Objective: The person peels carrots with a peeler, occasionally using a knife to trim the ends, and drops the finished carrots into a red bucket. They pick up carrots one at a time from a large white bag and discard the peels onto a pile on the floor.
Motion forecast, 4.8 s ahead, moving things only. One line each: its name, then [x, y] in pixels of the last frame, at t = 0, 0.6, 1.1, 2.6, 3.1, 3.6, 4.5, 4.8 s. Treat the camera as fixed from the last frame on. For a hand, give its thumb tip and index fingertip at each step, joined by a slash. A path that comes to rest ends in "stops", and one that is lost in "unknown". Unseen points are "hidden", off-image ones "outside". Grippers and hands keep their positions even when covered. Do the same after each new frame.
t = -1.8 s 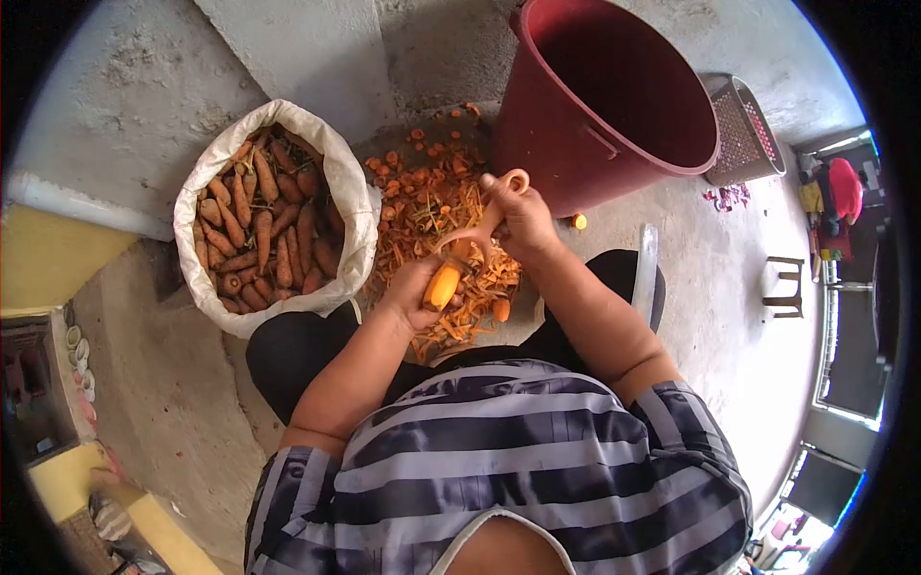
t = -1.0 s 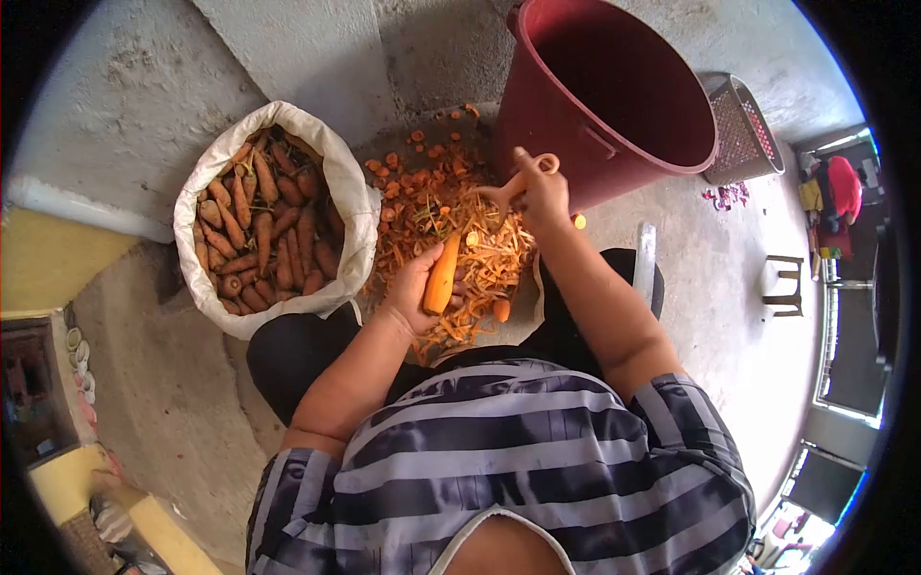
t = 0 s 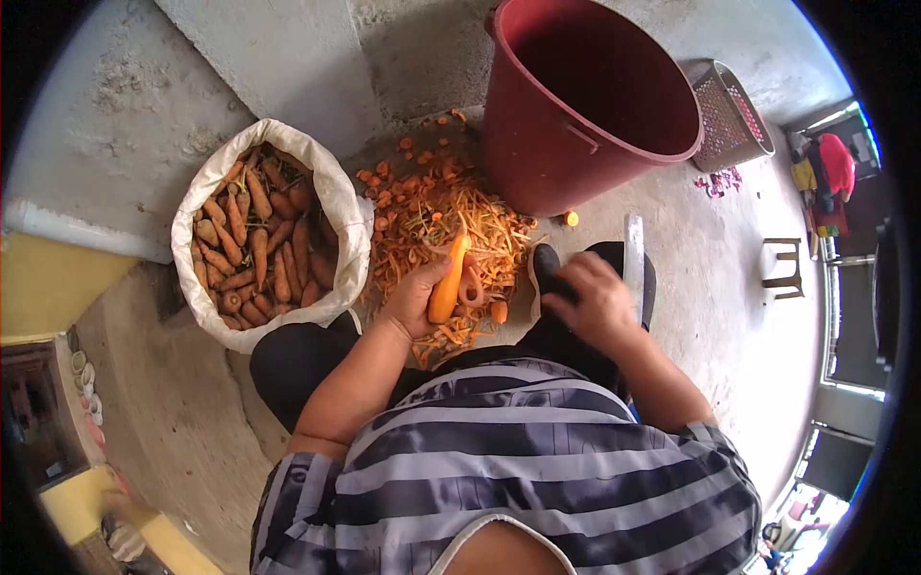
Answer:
peach Y-shaped peeler: [469, 279] [421, 238] [419, 242] hidden [421, 250] [322, 200] [288, 210] [289, 210]
large black-handled knife: [633, 267] [615, 276] [460, 223] [438, 217] [458, 209] [477, 242] [388, 214] [395, 203]
small carrot: [448, 280] [454, 267] [448, 263] [442, 263] [421, 213] [396, 201] [350, 180] [350, 180]
left hand: [449, 258]/[469, 261] [469, 285]/[462, 268] [454, 271]/[449, 254] [426, 241]/[441, 243] [405, 223]/[419, 227] [356, 226]/[364, 221] [324, 227]/[322, 225] [321, 227]/[320, 223]
right hand: [551, 301]/[563, 273] [618, 293]/[607, 291] [452, 253]/[472, 256] [440, 275]/[474, 244] [459, 225]/[464, 247] [468, 254]/[473, 246] [422, 239]/[421, 239] [441, 217]/[440, 206]

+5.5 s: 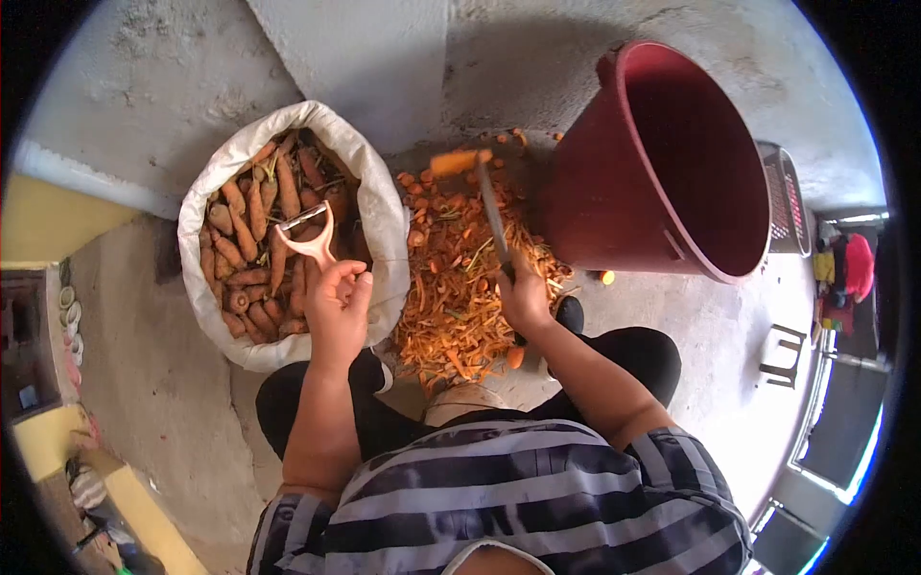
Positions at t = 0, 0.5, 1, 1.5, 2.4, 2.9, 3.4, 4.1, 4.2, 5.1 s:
peach Y-shaped peeler: [315, 246] [285, 261] [302, 251] [307, 226] [573, 327] [560, 323] [581, 362] [590, 249] [562, 279] [491, 362]
large black-handled knife: [497, 230] [595, 376] [681, 372] [677, 377] [685, 520] stops
carrot with green stem: hidden hidden hidden hidden [511, 388] [471, 381] [464, 326] [468, 348] [470, 346] [464, 364]
left hand: [367, 277]/[362, 270] [332, 281]/[328, 274] [327, 281]/[313, 276] [329, 255]/[318, 255] [487, 385]/[510, 375] [452, 376]/[478, 350] [446, 320]/[474, 321] [452, 332]/[486, 332] [455, 328]/[490, 334] [462, 329]/[489, 339]
right hand: [504, 274]/[511, 250] [572, 369]/[576, 342] [656, 426]/[679, 394] [640, 415]/[664, 392] [602, 320]/[568, 319] [560, 355]/[551, 342] [617, 347]/[609, 332] [627, 226]/[626, 229] [600, 254]/[591, 254] [521, 323]/[517, 321]

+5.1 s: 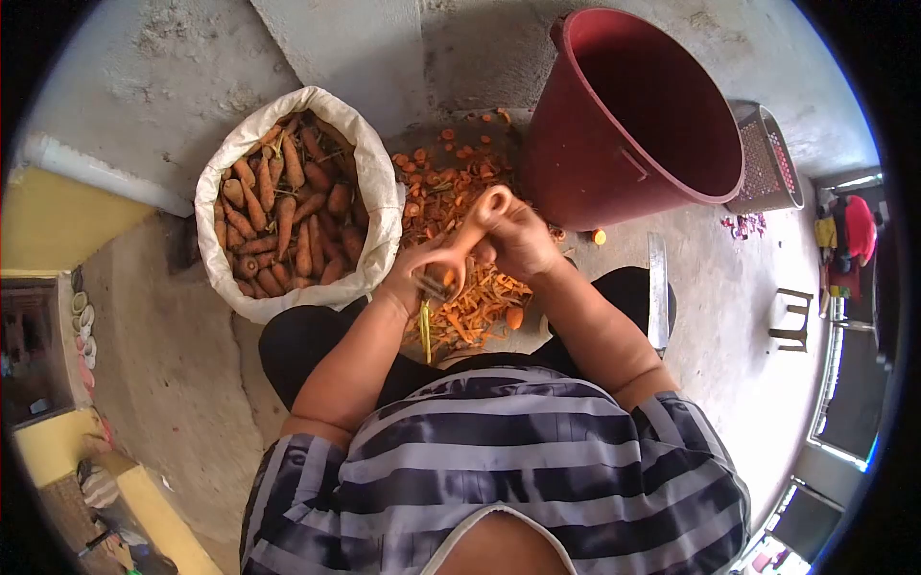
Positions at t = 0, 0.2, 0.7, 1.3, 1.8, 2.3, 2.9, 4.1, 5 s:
peach Y-shaped peeler: [460, 244] [505, 187] [456, 256] [463, 256] [512, 194] [541, 171] [542, 172] [522, 180] [516, 186]
carrot with green stem: [445, 270] [450, 258] [441, 281] [449, 261] [450, 260] [455, 257] [457, 257] [458, 263] [453, 257]
right hand: [481, 205]/[480, 208] [527, 162]/[527, 165] [471, 223]/[470, 224] [479, 223]/[474, 226] [543, 170]/[539, 174] [568, 154]/[565, 158] [569, 155]/[566, 159] [541, 160]/[543, 163] [547, 165]/[548, 171]

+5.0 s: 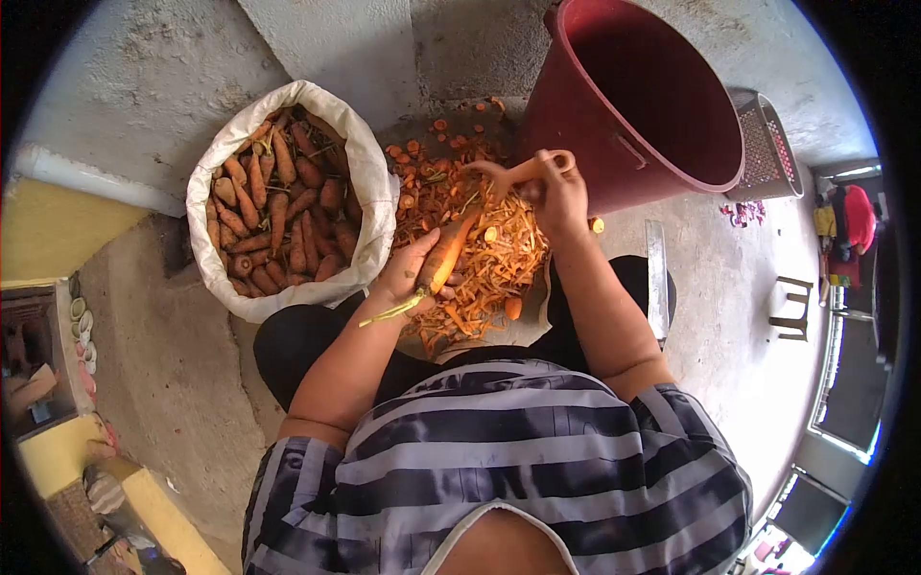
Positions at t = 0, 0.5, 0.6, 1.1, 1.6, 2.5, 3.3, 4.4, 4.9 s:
peach Y-shaped peeler: [511, 175] [544, 169] [538, 163] [526, 171] [467, 232] [527, 174] [508, 172] [507, 274] [467, 213]
carrot with green stem: [448, 250] [452, 253] [450, 249] [452, 255] [448, 268] [456, 254] [462, 248] [489, 239] [496, 233]
left hand: [436, 232]/[460, 241] [438, 235]/[460, 242] [439, 232]/[461, 239] [440, 234]/[465, 243] [443, 239]/[466, 247] [447, 232]/[472, 240] [451, 225]/[474, 238] [487, 232]/[504, 236] [505, 259]/[494, 236]
right hand: [543, 153]/[543, 160] [555, 147]/[558, 150] [565, 147]/[565, 151] [538, 151]/[543, 153] [486, 191]/[483, 194] [541, 154]/[541, 156] [531, 145]/[531, 150] [538, 296]/[543, 273] [651, 335]/[674, 324]

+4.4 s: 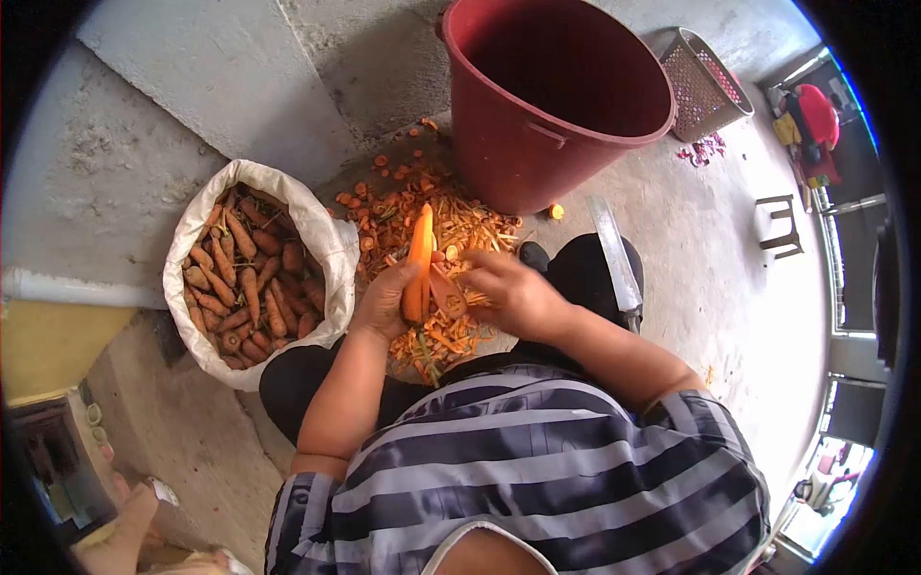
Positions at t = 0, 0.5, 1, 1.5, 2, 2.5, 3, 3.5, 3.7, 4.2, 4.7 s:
peach Y-shaped peeler: [445, 292] [396, 246] [402, 249] [407, 250] [394, 244] [400, 255] [406, 265] [412, 276] [399, 264] [391, 256] [397, 298]
large black-handled knife: [617, 264] [614, 262] [503, 215] [442, 219] [457, 221] [399, 239] [401, 242] [421, 205] [421, 208] [421, 220] [411, 228]
carrot with green stem: [419, 264] [429, 257] [434, 260] [426, 259] [422, 252] [404, 274] [411, 279] [416, 243] [420, 252] [417, 263] [416, 270]
left hand: [412, 260]/[435, 257] [443, 278]/[428, 259] [434, 275]/[422, 252] [423, 276]/[419, 248] [432, 263]/[418, 255] [393, 240]/[411, 242] [395, 240]/[413, 242] [388, 238]/[409, 250] [404, 249]/[415, 257] [422, 277]/[401, 262] [422, 292]/[401, 275]
right hand: [475, 305]/[470, 283] [615, 306]/[638, 288] [521, 238]/[508, 237] [435, 247]/[455, 254] [456, 212]/[465, 255] [426, 286]/[443, 241] [422, 285]/[444, 245] [430, 241]/[447, 239] [443, 230]/[455, 257] [427, 250]/[458, 261] [425, 251]/[452, 265]

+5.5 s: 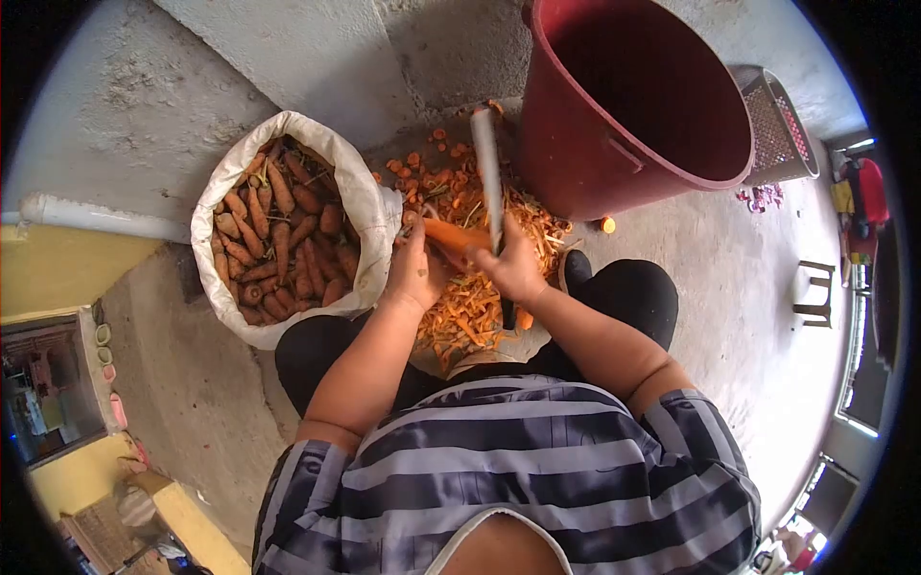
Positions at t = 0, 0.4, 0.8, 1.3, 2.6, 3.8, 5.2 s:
peach Y-shaped peeler: [432, 241] [430, 211] [405, 206] [387, 204] [336, 206] [357, 205] [366, 212]
large black-handled knife: [492, 198] [478, 237] [475, 288] [468, 293] [434, 262] [430, 263] [450, 274]
carrot with green stem: [450, 236] [426, 242] [417, 252] [414, 255] [383, 237] [396, 240] [394, 243]
left hand: [414, 216]/[439, 217] [398, 209]/[429, 216] [392, 207]/[413, 211] [392, 208]/[407, 209] [338, 204]/[361, 206] [361, 205]/[376, 213] [366, 206]/[387, 209]
right hand: [466, 246]/[489, 229] [491, 270]/[495, 243] [517, 337]/[506, 277] [519, 340]/[495, 278] [493, 320]/[464, 261] [500, 321]/[459, 269] [481, 316]/[471, 262]

